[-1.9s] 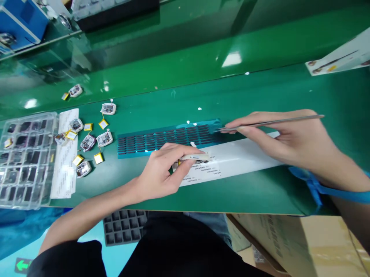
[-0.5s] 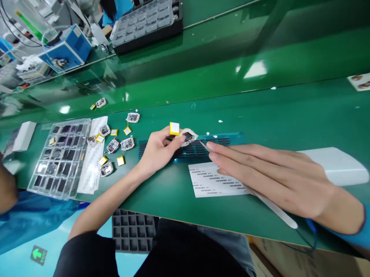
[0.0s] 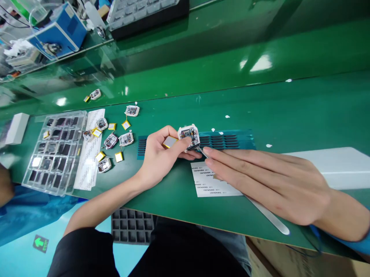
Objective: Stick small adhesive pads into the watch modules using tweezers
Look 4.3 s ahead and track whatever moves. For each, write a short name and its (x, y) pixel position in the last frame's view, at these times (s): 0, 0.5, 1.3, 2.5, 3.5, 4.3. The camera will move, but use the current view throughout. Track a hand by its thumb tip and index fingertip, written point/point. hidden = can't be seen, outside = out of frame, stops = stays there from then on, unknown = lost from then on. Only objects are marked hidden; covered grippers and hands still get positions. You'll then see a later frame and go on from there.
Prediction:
metal tweezers: (246, 195) (245, 202) (250, 192) (264, 187) (233, 186) (261, 186)
white watch module with yellow battery: (189, 136) (191, 141) (192, 139) (151, 90) stops
white watch module with yellow battery: (132, 111) (132, 111) (132, 111) (171, 109) (207, 162) (205, 165)
left hand: (201, 137)/(181, 144) (209, 139)/(183, 147) (198, 141)/(194, 125) (172, 107)/(162, 107) (210, 159)/(221, 152) (226, 162)/(219, 161)
right hand: (233, 174)/(214, 162) (237, 181)/(207, 169) (232, 172)/(213, 161) (236, 160)/(216, 152) (229, 161)/(216, 162) (228, 160)/(226, 159)

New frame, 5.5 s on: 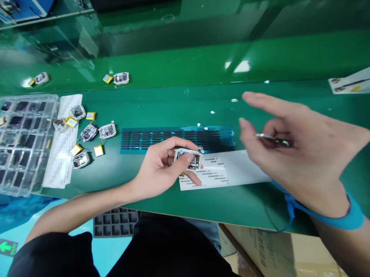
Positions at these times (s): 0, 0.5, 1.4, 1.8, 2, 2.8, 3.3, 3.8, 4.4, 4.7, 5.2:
metal tweezers: (273, 140) (216, 177) (234, 180) (234, 157) (268, 149) (265, 157) (267, 158) (297, 134) (270, 144) (267, 147) (273, 149)
white watch module with yellow battery: (188, 160) (190, 164) (193, 170) (196, 173) (206, 188) hidden hidden (189, 155) (199, 161) (200, 163) (200, 164)
small white sticker: hidden hidden hidden hidden hidden hidden hidden (207, 155) (193, 161) stops
left hand: (207, 157)/(197, 152) (199, 162)/(188, 156) (201, 167)/(187, 165) (211, 179)/(198, 167) (218, 197)/(212, 185) (203, 181)/(201, 179) (201, 176)/(205, 170) (201, 158)/(203, 150) (203, 174)/(214, 152) stops
right hand: (240, 125)/(235, 110) (222, 158)/(202, 152) (207, 164)/(198, 169) (197, 167)/(208, 176) (237, 156)/(242, 184) (240, 155)/(232, 165) (237, 157)/(228, 168) (260, 131)/(240, 151) (224, 145)/(223, 176) (227, 147)/(221, 171) (228, 148)/(222, 169)

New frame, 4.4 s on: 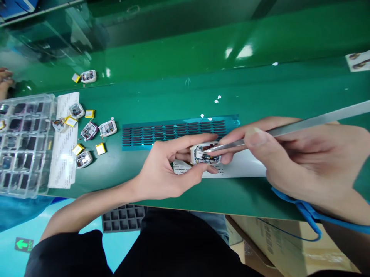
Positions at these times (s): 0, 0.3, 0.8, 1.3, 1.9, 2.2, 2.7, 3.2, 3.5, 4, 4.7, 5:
metal tweezers: (286, 129) (283, 133) (289, 134) (294, 144) (313, 133) (309, 145) hidden (283, 192) (247, 198) (241, 200) (261, 178) (259, 184)
white watch module with yellow battery: hidden hidden hidden (204, 157) (287, 180) (282, 164) hidden hidden (170, 119) (178, 128) (178, 127) hidden
small black adhesive pad: hidden hidden hidden hidden hidden hidden (233, 84) (194, 126) (181, 141) (182, 145) hidden hidden
left hand: (210, 167)/(221, 143) (214, 169)/(223, 144) (212, 169)/(223, 145) (205, 156)/(215, 146) (225, 164)/(229, 161) (232, 154)/(230, 152) (208, 137)/(216, 139) (192, 128)/(179, 134) (190, 126)/(163, 136) (198, 135)/(168, 142) (197, 131)/(176, 133) (196, 129)/(174, 130)
right hand: (233, 134)/(233, 168) (236, 137)/(230, 163) (237, 137)/(231, 160) (250, 141)/(233, 158) (274, 138)/(257, 138) (275, 141)/(260, 139) unknown

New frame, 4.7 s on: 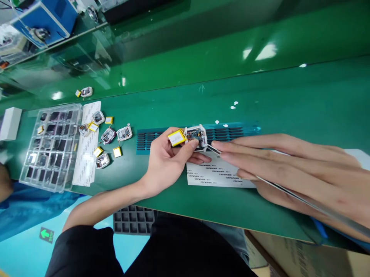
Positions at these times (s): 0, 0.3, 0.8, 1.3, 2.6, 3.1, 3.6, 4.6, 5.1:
metal tweezers: (286, 192) (284, 198) (295, 208) (289, 207) (290, 190) (261, 192) (257, 164) (260, 175) (250, 169)
white watch module with yellow battery: (196, 138) (196, 138) (176, 103) (120, 77) stops
white watch module with yellow battery: (124, 133) (124, 133) (124, 133) (124, 133) (226, 164) (213, 162) (205, 155) (206, 165) (208, 164)
left hand: (212, 138)/(190, 139) (211, 137)/(188, 137) (173, 109)/(170, 98) (121, 98)/(123, 89) (247, 161)/(239, 163) (223, 161)/(234, 156) (208, 152)/(221, 143) (216, 159)/(225, 162) (215, 160)/(225, 159)
right hand: (241, 167)/(217, 156) (236, 166)/(214, 156) (260, 181)/(236, 158) (260, 189)/(237, 167) (254, 160)/(239, 152) (234, 165)/(225, 164) (241, 148)/(223, 152) (234, 156)/(223, 157) (231, 157)/(223, 154)

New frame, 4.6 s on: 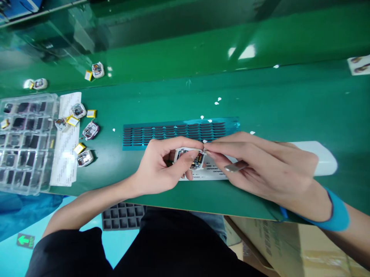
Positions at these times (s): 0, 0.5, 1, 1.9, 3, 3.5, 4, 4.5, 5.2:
metal tweezers: (237, 166) (229, 161) (275, 118) hidden hidden (293, 143) (280, 151) (306, 142) (270, 131)
white watch module with yellow battery: (190, 158) (192, 158) (194, 147) (192, 155) hidden hidden hidden hidden (198, 153)
long white label sheet: (254, 162) (254, 162) (254, 162) (254, 162) (254, 159) (242, 160) (246, 159) (266, 164) (266, 164)
small white sticker: hidden hidden hidden hidden hidden hidden hidden (237, 150) (195, 156)
left hand: (200, 153)/(207, 156) (198, 154)/(208, 152) (194, 149)/(198, 137) (200, 159)/(195, 151) (219, 193)/(216, 191) (200, 179)/(200, 180) (200, 175)/(203, 176) (202, 172)/(207, 173) (199, 164)/(209, 142)
right hand: (215, 149)/(205, 151) (213, 150)/(205, 148) (239, 117)/(233, 101) (218, 158)/(203, 148) unknown

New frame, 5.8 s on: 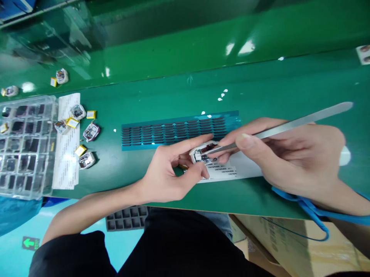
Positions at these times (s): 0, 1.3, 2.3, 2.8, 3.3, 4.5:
metal tweezers: (277, 129) (274, 133) (321, 119) (311, 143) hidden (253, 190)
white watch module with yellow battery: (204, 153) (206, 161) (224, 171) (228, 158) (185, 119) (183, 126)
small black adhesive pad: hidden hidden hidden hidden (217, 95) (187, 138)
left hand: (205, 165)/(214, 138) (204, 172)/(226, 158) (219, 170)/(225, 164) (226, 152)/(229, 145) (184, 121)/(198, 121) (194, 129)/(176, 135)
right hand: (228, 136)/(222, 156) (227, 142)/(229, 167) (283, 124)/(264, 134) (271, 137)/(259, 137) unknown

